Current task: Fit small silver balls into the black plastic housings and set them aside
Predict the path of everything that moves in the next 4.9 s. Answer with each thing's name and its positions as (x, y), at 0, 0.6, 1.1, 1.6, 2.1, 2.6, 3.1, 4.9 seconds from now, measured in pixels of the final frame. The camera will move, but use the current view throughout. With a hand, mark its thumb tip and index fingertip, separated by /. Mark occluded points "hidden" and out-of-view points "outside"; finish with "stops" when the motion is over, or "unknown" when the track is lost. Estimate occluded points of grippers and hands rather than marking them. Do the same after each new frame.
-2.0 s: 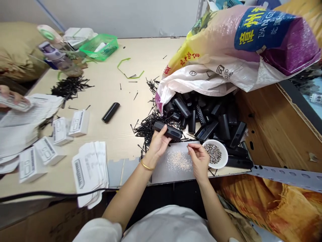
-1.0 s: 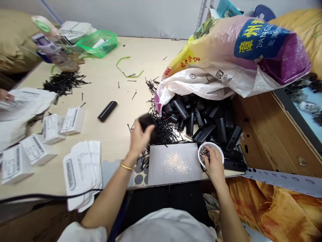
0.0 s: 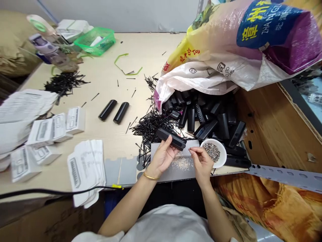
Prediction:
black plastic housing: (172, 138) (171, 145) (162, 138) (132, 116) stops
black plastic housing: hidden hidden hidden (180, 113) (182, 111) (173, 141) (172, 143) (156, 171)
left hand: (174, 136)/(174, 134) (173, 141)/(176, 139) (168, 143)/(161, 134) (178, 114)/(174, 108) (183, 123)/(180, 102) (169, 135)/(171, 134) (168, 136)/(168, 135) (177, 156)/(171, 147)
right hand: (191, 150)/(190, 150) (188, 152)/(185, 153) (212, 150)/(211, 147) (207, 148)/(207, 151) (210, 152)/(208, 151) (189, 150)/(188, 149) (188, 152)/(187, 152) (199, 156)/(201, 150)

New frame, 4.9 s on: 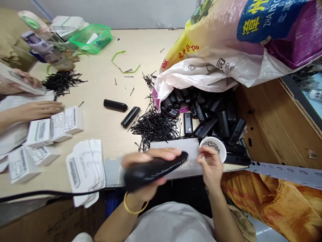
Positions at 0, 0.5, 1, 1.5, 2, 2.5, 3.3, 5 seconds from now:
black plastic housing: (155, 171) (126, 118) (119, 129) stops
black plastic housing: (188, 124) (188, 124) (184, 122) (175, 140) (176, 141) (173, 141) (173, 141) hidden
left hand: (176, 156)/(170, 146) (150, 110)/(139, 103) (187, 123)/(179, 114) (170, 135)/(174, 133) (170, 137)/(174, 134) (169, 136)/(169, 135) (167, 137)/(172, 134) unknown
right hand: (198, 155)/(200, 149) (206, 145)/(205, 148) (208, 148)/(206, 148) (192, 150)/(192, 149) (192, 150)/(191, 152) (189, 152)/(188, 152) (189, 149)/(188, 148) (208, 147)/(208, 146)

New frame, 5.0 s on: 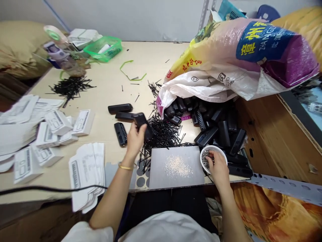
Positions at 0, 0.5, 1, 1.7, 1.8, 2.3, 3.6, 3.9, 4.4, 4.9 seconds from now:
black plastic housing: hidden hidden (179, 145) (178, 153) (179, 153) (175, 151) (148, 128) (134, 136) stops
black plastic housing: (208, 136) (208, 136) (208, 136) (208, 136) (208, 136) (208, 136) (208, 136) (208, 136) (198, 139) (178, 152)
right hand: (209, 156)/(208, 155) (210, 156)/(209, 155) (191, 157)/(190, 156) (191, 158)/(190, 160) (192, 158)/(191, 160) (189, 157)/(188, 156) (210, 157)/(208, 156) (211, 156)/(209, 158) (208, 159)/(208, 159) (196, 161)/(194, 160)

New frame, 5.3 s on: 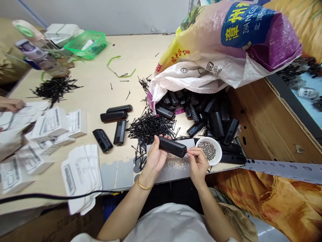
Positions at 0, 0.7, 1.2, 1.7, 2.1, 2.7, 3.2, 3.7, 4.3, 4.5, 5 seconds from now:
black plastic housing: (172, 147) (173, 149) (171, 149) (148, 123) (133, 107) stops
black plastic housing: (165, 112) (165, 112) (165, 112) (165, 112) (165, 112) (172, 125) (171, 124) (171, 142) (169, 145) (169, 144) (123, 123)
right hand: (189, 152)/(188, 154) (187, 152)/(187, 153) (188, 156)/(186, 156) (202, 145)/(202, 147) (205, 147)/(203, 146) (199, 149)/(197, 147) (195, 147)/(194, 146) (189, 150)/(187, 151) (186, 152)/(185, 153) (186, 154)/(184, 155) (202, 147)/(201, 147)

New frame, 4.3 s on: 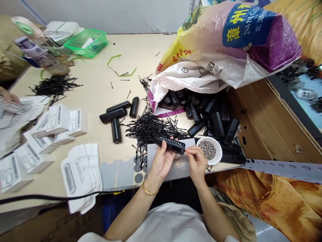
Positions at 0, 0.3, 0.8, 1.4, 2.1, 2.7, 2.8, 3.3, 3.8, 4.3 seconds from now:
black plastic housing: (171, 144) (170, 144) (124, 121) (118, 122) stops
black plastic housing: (196, 128) (196, 128) (196, 128) (199, 125) (169, 136) (169, 141) (168, 141) (114, 113) (99, 110) hidden
black plastic housing: hidden hidden hidden hidden (174, 113) (174, 113) (174, 113) (174, 113) (177, 111) (174, 139)
left hand: (164, 142)/(167, 138) (163, 140)/(165, 138) (132, 120)/(122, 116) (198, 133)/(197, 127) (168, 133)/(168, 132) (167, 135)/(167, 134) (166, 136)/(166, 136) (125, 116)/(115, 115) (175, 114)/(178, 110) (171, 134)/(172, 132)
right hand: (187, 151)/(186, 153) (187, 153)/(185, 154) (202, 147)/(201, 147) (206, 147)/(205, 147) (185, 148)/(184, 147) (185, 148)/(184, 150) (184, 149)/(184, 151) (204, 146)/(204, 146) (204, 148)/(203, 148) (191, 148)/(190, 147)

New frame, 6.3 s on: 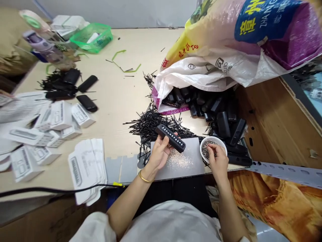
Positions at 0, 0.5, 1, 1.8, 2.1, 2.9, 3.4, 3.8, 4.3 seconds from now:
black plastic housing: (171, 138) (100, 102) stops
black plastic housing: hidden hidden (187, 108) (175, 136) (175, 134) (176, 141) (172, 141) (170, 133) (111, 97)
left hand: (171, 138)/(170, 134) (165, 106)/(162, 104) (188, 116)/(182, 110) (175, 142)/(167, 128) (169, 132)/(167, 128) (179, 140)/(178, 138) (179, 141)/(172, 137) (177, 146)/(174, 139) (209, 109)/(202, 105)
right hand: (208, 148)/(207, 146) (207, 146)/(206, 149) (211, 148)/(209, 148) (190, 148)/(190, 147) (191, 148)/(190, 147) (192, 152)/(190, 153) (189, 150)/(187, 153) (209, 146)/(209, 146) (209, 144)/(208, 148)

